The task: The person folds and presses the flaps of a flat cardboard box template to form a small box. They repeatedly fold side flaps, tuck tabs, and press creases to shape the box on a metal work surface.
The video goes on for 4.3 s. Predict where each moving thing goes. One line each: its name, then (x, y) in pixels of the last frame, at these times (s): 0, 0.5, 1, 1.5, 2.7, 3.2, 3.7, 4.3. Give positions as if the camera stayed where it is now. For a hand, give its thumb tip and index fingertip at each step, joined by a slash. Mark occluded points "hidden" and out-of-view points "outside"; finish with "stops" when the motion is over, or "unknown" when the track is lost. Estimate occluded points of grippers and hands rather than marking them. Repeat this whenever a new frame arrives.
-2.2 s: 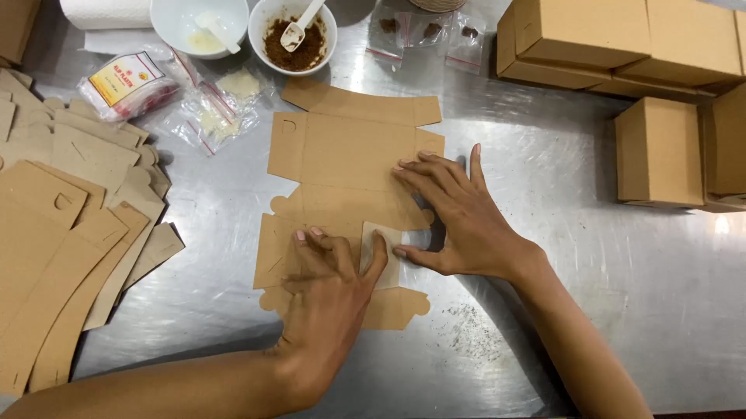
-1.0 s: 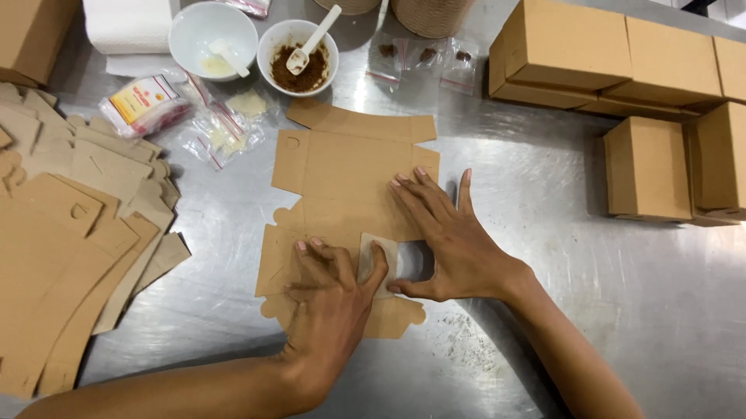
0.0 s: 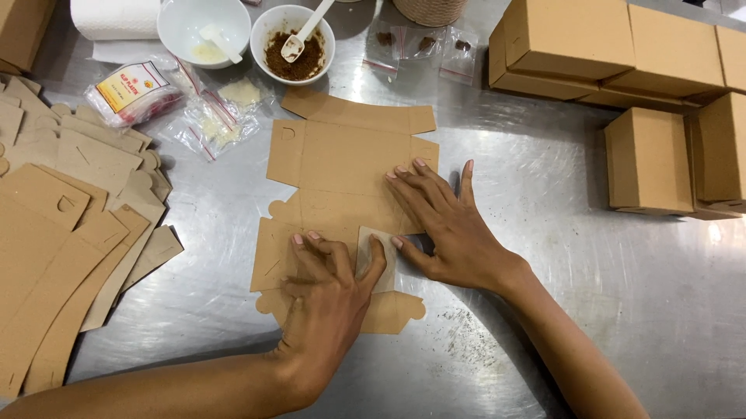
flat brown cardboard box template: (347, 206) (347, 207) (347, 206) (347, 206) (346, 206) (351, 207) (343, 212) (325, 205)
left hand: (342, 280)/(370, 238) (345, 278)/(369, 237) (340, 276)/(369, 237) (341, 277)/(370, 237) (346, 277)/(368, 239) (357, 293)/(343, 248) (291, 311)/(259, 235) (285, 326)/(275, 228)
right hand: (394, 239)/(387, 178) (388, 265)/(387, 178) (388, 291)/(389, 175) (385, 251)/(389, 176) (387, 296)/(386, 183) (386, 270)/(386, 182) (386, 252)/(383, 188) (377, 252)/(338, 225)

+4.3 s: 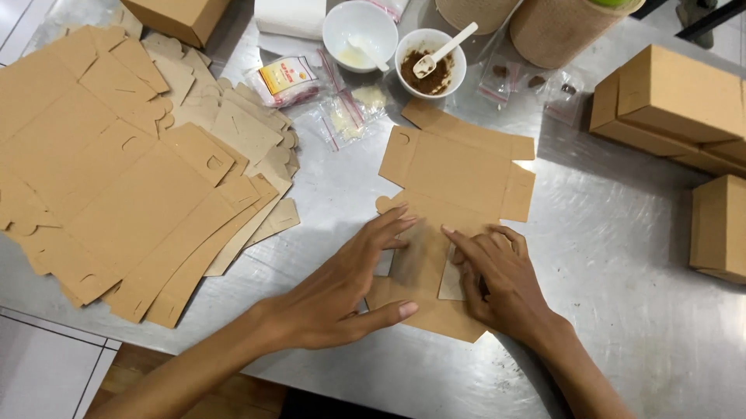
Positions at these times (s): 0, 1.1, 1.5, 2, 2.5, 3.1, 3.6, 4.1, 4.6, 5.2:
left hand: (413, 309)/(417, 221) (396, 224)/(414, 195) (392, 223)/(419, 201) (389, 238)/(426, 197) (390, 252)/(433, 194) (387, 265)/(438, 205) (394, 233)/(431, 194) (395, 235)/(430, 195) (387, 274)/(438, 200) (397, 233)/(435, 173)
right hand: (469, 263)/(445, 231) (465, 259)/(425, 259) stops

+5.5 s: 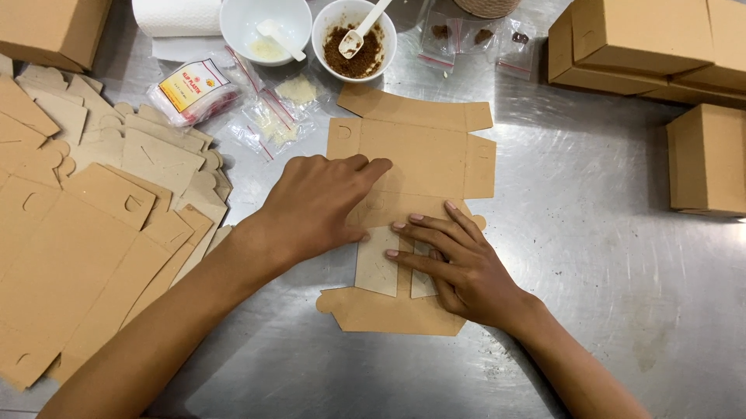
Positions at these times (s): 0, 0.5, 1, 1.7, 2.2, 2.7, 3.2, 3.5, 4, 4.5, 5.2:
flat brown cardboard box template: (406, 205) (407, 206) (406, 205) (407, 204) (413, 223) (454, 329) (385, 303) (338, 270) (335, 265) (325, 256) (312, 255)
left hand: (354, 236)/(379, 169) (356, 281)/(389, 197) (349, 272)/(385, 194) (351, 231)/(379, 189) (353, 273)/(383, 233) (405, 374)/(386, 371) (384, 205)/(356, 210) (386, 201)/(408, 179) (412, 247)/(433, 193) (411, 331)/(414, 192) (396, 336)/(423, 199)
right hand: (430, 254)/(390, 260) (432, 253)/(388, 259) (432, 254)/(390, 261) (432, 258)/(394, 258) (464, 261)/(445, 251) (511, 307)/(514, 275) (474, 410)/(444, 339) (502, 253)/(461, 239) (488, 264)/(468, 247) (470, 253)/(439, 241) (394, 293)/(415, 242)

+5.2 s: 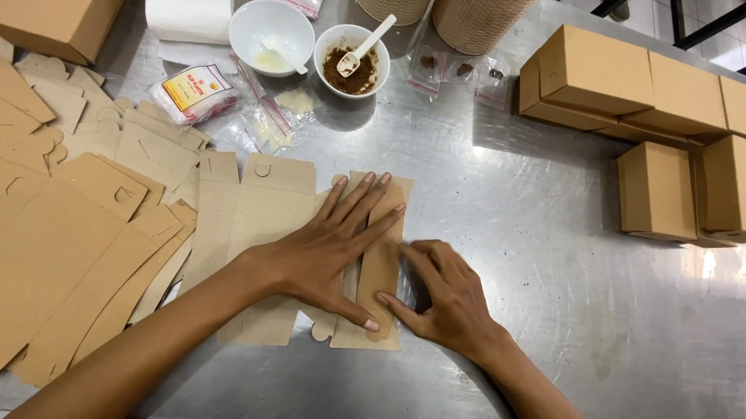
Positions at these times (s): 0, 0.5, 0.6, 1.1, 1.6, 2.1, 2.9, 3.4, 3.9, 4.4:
left hand: (377, 334)/(408, 206) (380, 331)/(402, 206) (382, 331)/(386, 234) (383, 331)/(383, 236) (384, 329)/(380, 240) (380, 279)/(377, 248) (381, 281)/(377, 247) (379, 280)/(381, 247) (381, 283)/(399, 211) (382, 281)/(401, 204)
right hand: (376, 294)/(398, 246) (387, 295)/(404, 184) (392, 300)/(399, 184) (385, 283)/(400, 181) (397, 232)/(415, 168) (393, 250)/(407, 172) (383, 286)/(399, 176) (391, 241)/(408, 170) (397, 230)/(409, 171) (387, 284)/(401, 176)

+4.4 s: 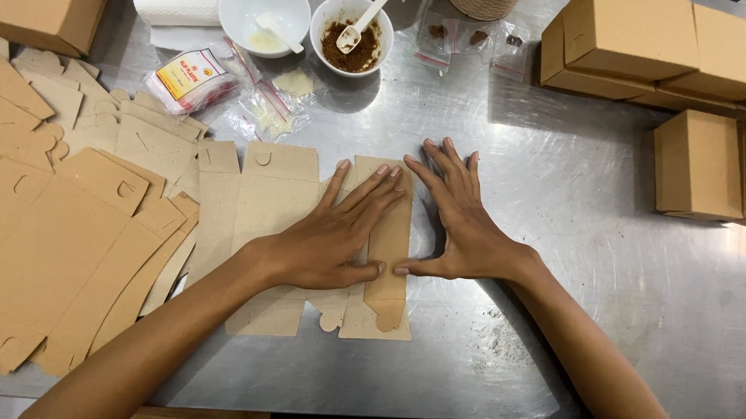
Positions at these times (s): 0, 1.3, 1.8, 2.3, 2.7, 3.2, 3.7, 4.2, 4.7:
left hand: (389, 271)/(407, 191) (391, 269)/(401, 181) (389, 270)/(401, 181) (388, 272)/(401, 180) (389, 272)/(400, 180) (389, 271)/(401, 180) (390, 269)/(401, 181) (390, 271)/(399, 181) (385, 277)/(396, 176)
right hand: (395, 274)/(406, 160) (400, 219)/(419, 154) (406, 217)/(425, 151) (398, 273)/(409, 159) (395, 295)/(403, 161) (391, 261)/(408, 160) (402, 220)/(416, 156) (404, 222)/(414, 162) (395, 274)/(409, 175)

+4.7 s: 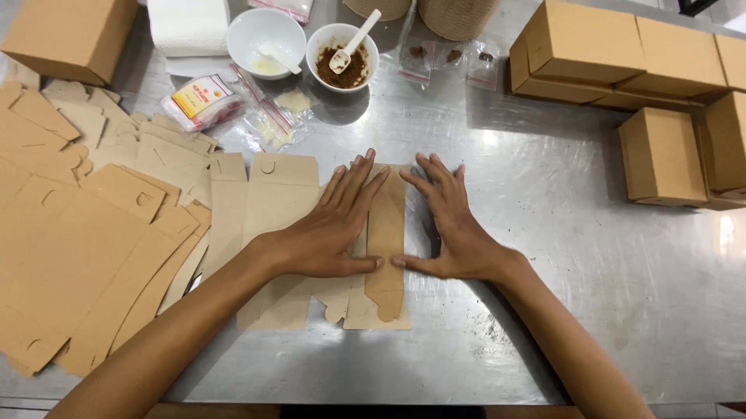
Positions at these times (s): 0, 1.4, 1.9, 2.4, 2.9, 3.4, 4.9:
flat brown cardboard box template: (310, 240) (323, 244) (383, 183) (418, 211) (374, 191) (378, 227) (355, 216)
left hand: (383, 268)/(388, 176) (403, 263)/(413, 215) (429, 303)/(440, 285) (375, 233)/(361, 201) (277, 120)/(301, 101) (361, 175)/(375, 152) (413, 274)/(428, 226)
right hand: (392, 266)/(399, 173) (420, 242)/(430, 237) (517, 189)/(514, 189) (539, 222)/(546, 216) (502, 226)/(493, 234) (467, 256)/(461, 264) (447, 206)/(472, 156)

